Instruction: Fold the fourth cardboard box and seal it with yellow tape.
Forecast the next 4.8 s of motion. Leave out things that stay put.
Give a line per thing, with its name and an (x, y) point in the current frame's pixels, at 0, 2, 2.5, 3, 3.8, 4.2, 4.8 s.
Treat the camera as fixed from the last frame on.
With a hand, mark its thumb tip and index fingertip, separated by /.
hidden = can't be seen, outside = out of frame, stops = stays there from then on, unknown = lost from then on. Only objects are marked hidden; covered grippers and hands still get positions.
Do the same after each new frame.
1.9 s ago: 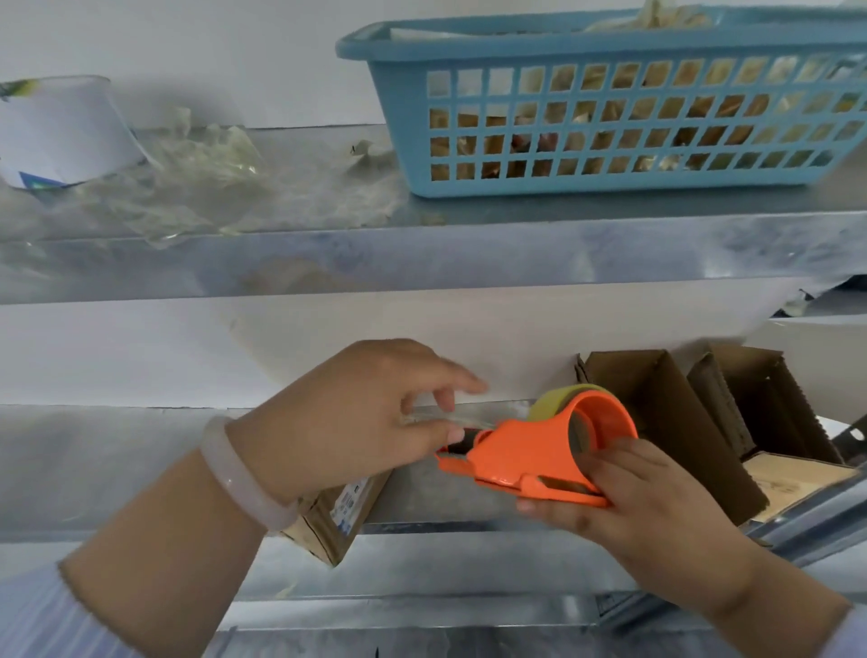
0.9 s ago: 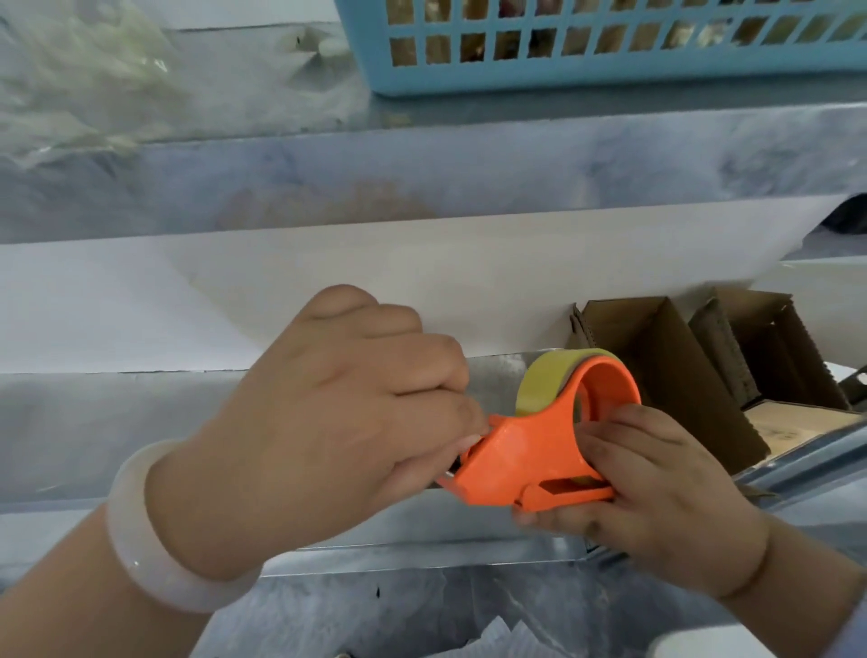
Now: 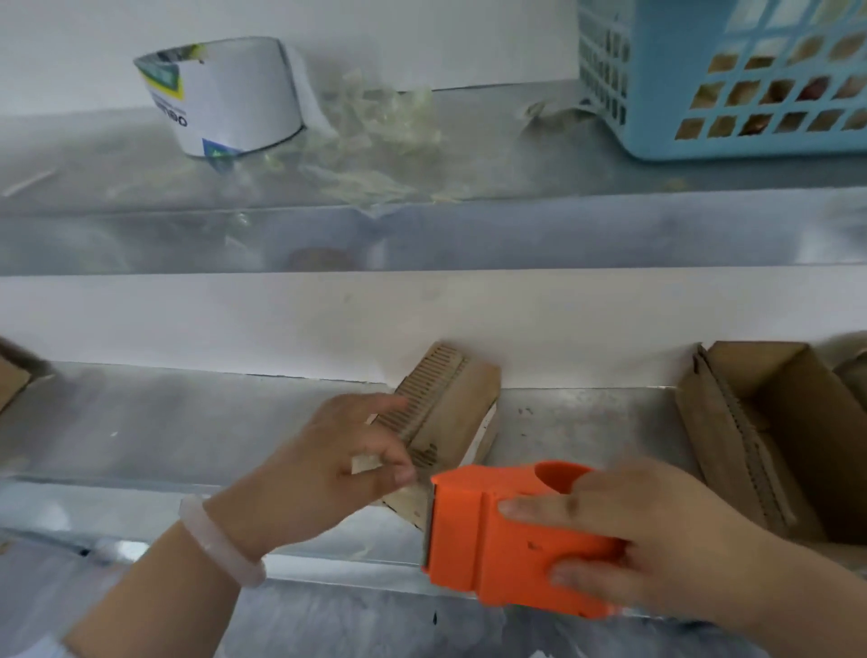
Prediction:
orange tape dispenser with yellow tape: (526, 535) hidden hidden (603, 514) (602, 502) (607, 502) (657, 514)
left hand: (419, 474)/(419, 473) (352, 437)/(350, 455) (366, 443)/(347, 471) (423, 452)/(416, 459) (434, 435)/(469, 443) (416, 421)/(397, 416) (518, 434)/(521, 399)

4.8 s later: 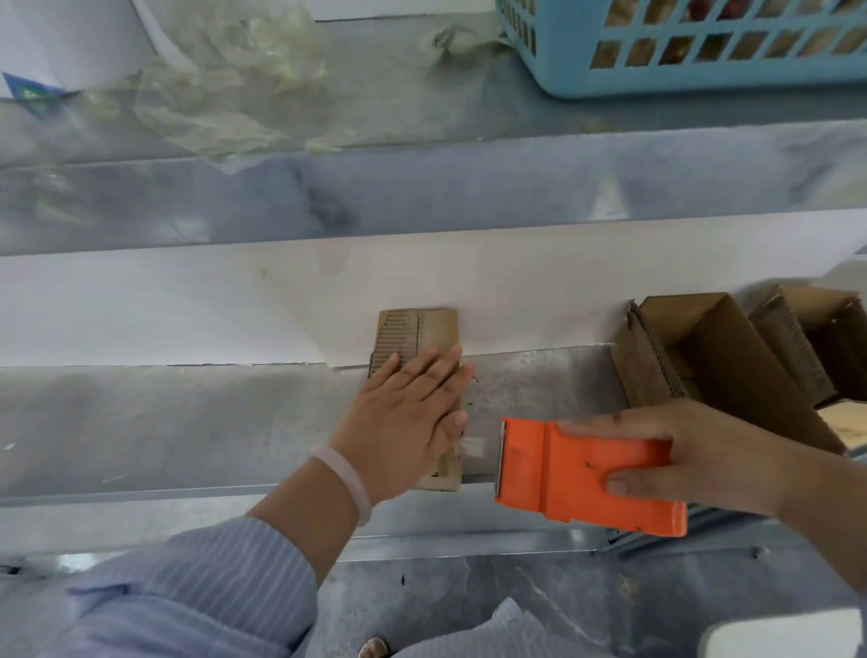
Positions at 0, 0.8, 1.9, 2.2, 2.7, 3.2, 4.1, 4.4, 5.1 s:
orange tape dispenser with yellow tape: (589, 475) (651, 514) (546, 425) (579, 373) (552, 420) (533, 408) stops
left hand: (457, 407)/(461, 370) (465, 407)/(466, 365) (459, 411)/(467, 357) (457, 407)/(461, 370) (459, 406)/(462, 368) (450, 395)/(460, 352) (452, 406)/(456, 361) (438, 419)/(441, 386) (407, 402)/(368, 345)
right hand: (607, 492)/(562, 417) (604, 504)/(570, 440) (529, 410)/(531, 360) (574, 408)/(570, 363) (573, 505)/(534, 450) (543, 456)/(528, 439) (465, 398)/(466, 369) (440, 407)/(453, 364) (445, 401)/(449, 366)

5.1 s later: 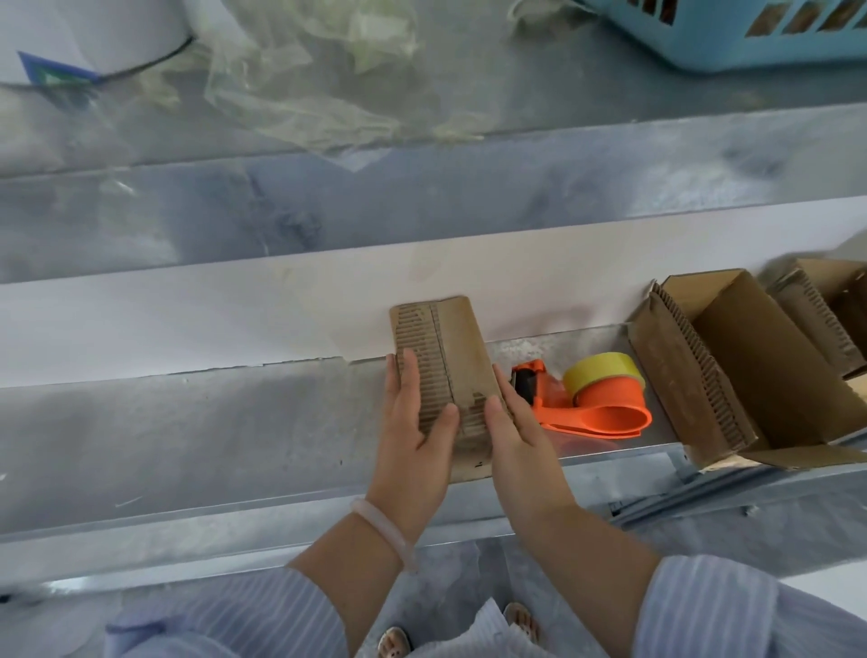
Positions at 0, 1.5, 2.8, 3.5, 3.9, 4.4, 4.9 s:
orange tape dispenser with yellow tape: (585, 399) (585, 399) (585, 399) (621, 406) (637, 400) (634, 410) (632, 419)
small closed cardboard box: (444, 383) (441, 421) (432, 400) (454, 397) stops
left hand: (449, 401)/(403, 344) (385, 375)/(341, 305) (430, 465)/(419, 401) (607, 504)/(621, 443) (567, 375)/(542, 349) (565, 390)/(558, 384) (550, 387)/(550, 369)
right hand: (488, 397)/(486, 360) (521, 392)/(498, 357) (600, 409)/(606, 319) (619, 408)/(611, 353) (623, 416)/(624, 359) (620, 450)/(635, 406) (674, 424)/(655, 432)

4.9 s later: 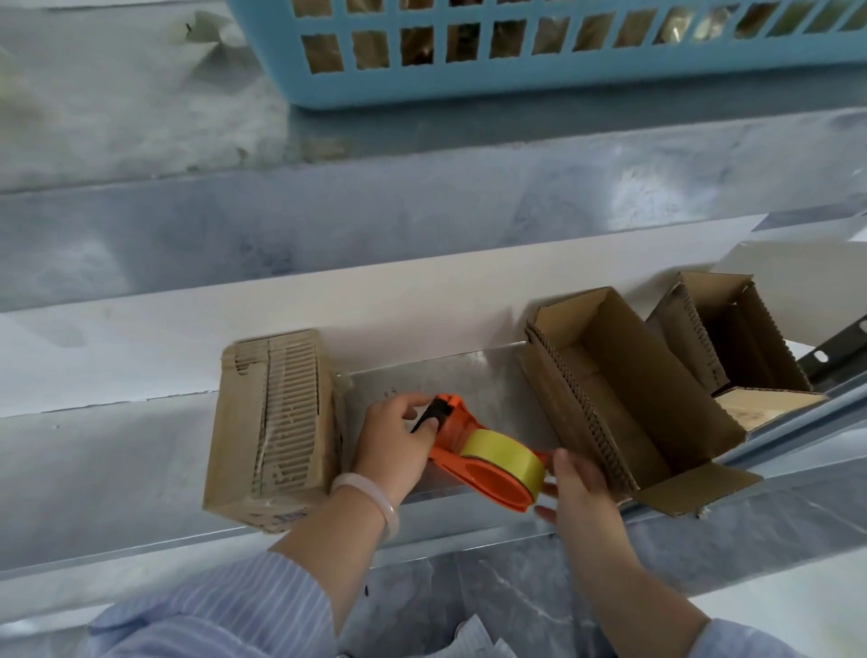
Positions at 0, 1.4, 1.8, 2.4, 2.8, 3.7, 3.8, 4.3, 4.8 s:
orange tape dispenser with yellow tape: (481, 454) (511, 482) (513, 483) (532, 492) (543, 525) (483, 453) (474, 466) (471, 413) hidden
left hand: (433, 414)/(435, 395) (460, 404)/(455, 409) (455, 394)/(454, 399) (382, 358)/(377, 362) (366, 365)/(361, 364) (467, 373)/(492, 399) (487, 376)/(493, 385) (438, 374)/(458, 376) (320, 315)/(380, 348)
right hand: (557, 450)/(543, 457) (531, 470)/(496, 481) (538, 473)/(497, 479) (565, 478)/(522, 476) (561, 455)/(538, 464) (522, 389)/(530, 352) (500, 400)/(517, 357) (531, 362)/(475, 348) (522, 475)/(463, 362)

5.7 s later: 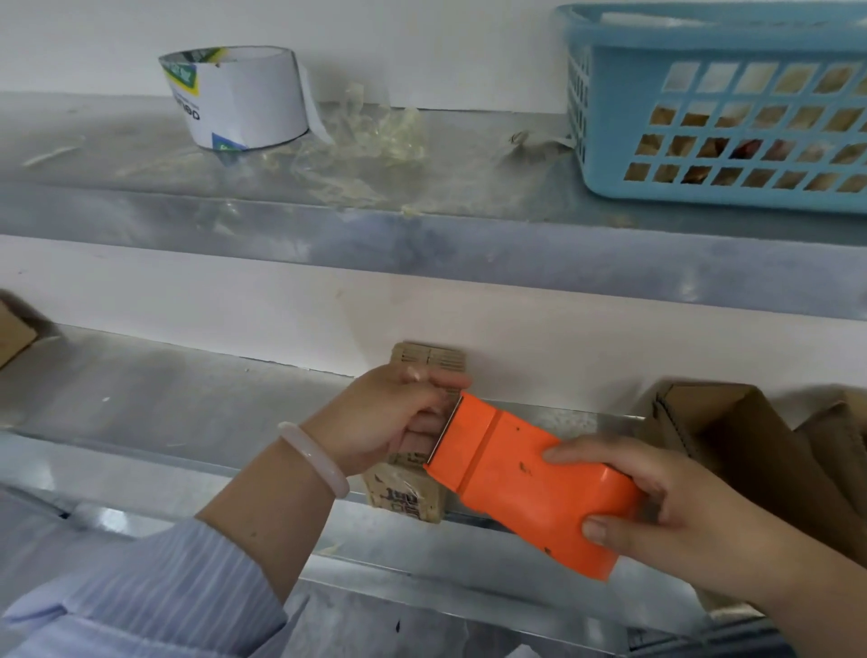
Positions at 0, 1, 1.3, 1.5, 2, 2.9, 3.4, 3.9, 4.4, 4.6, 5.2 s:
orange tape dispenser with yellow tape: (531, 483) (533, 482) (524, 475) (539, 489) (556, 518) (524, 509) (546, 513) (609, 517) (535, 513) (506, 497) (551, 438)
left hand: (447, 397)/(471, 384) (414, 389)/(425, 368) (394, 383)/(406, 359) (371, 399)/(374, 378) (326, 435)/(328, 410) (448, 423)/(456, 383) stops
right hand: (574, 531)/(549, 464) (573, 536)/(554, 456) (558, 511)/(542, 450) (596, 531)/(552, 453) (592, 551)/(560, 480) (543, 529)/(510, 456) (554, 528)/(521, 480) (617, 537)/(578, 477) (508, 511)/(483, 456) (479, 493)/(459, 448) (535, 468)/(543, 402)

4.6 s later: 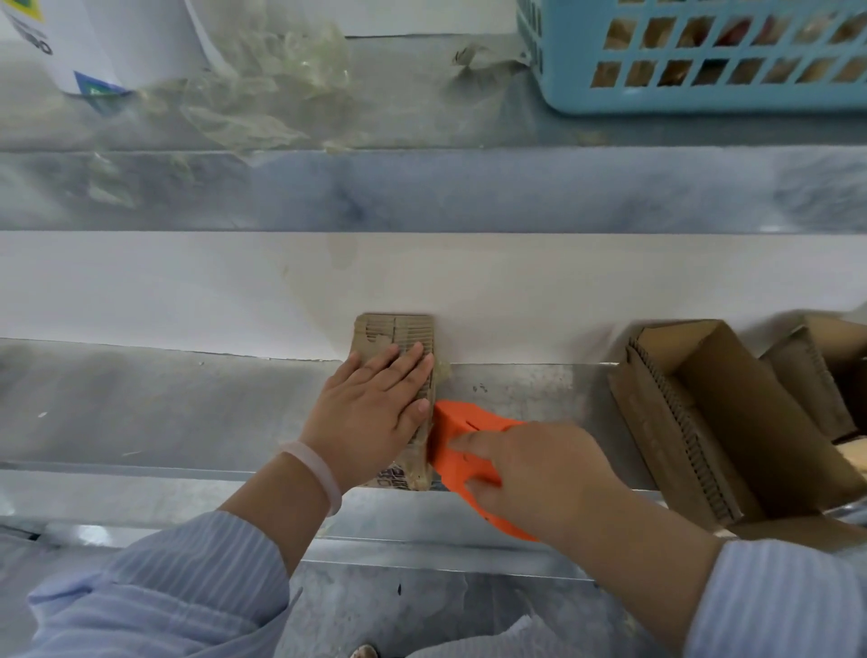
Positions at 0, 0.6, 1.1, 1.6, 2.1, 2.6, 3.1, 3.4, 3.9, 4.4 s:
orange tape dispenser with yellow tape: (488, 464) (529, 397) (542, 414) (533, 427) stops
left hand: (426, 397)/(431, 353) (425, 395)/(432, 353) (425, 399)/(428, 368) (365, 370)/(391, 339) (389, 406)/(375, 360) (363, 439)/(381, 412) (346, 430)/(372, 404) (381, 408)/(355, 351) (363, 441)/(373, 389) (345, 436)/(372, 412)
right hand: (460, 463)/(435, 419) (516, 428)/(518, 361) (561, 472)/(520, 423) (512, 485)/(487, 445) (409, 415)/(420, 380) (387, 446)/(409, 389) (407, 436)/(403, 398) (386, 419)/(423, 376) (384, 438)/(402, 389) (411, 444)/(413, 407)

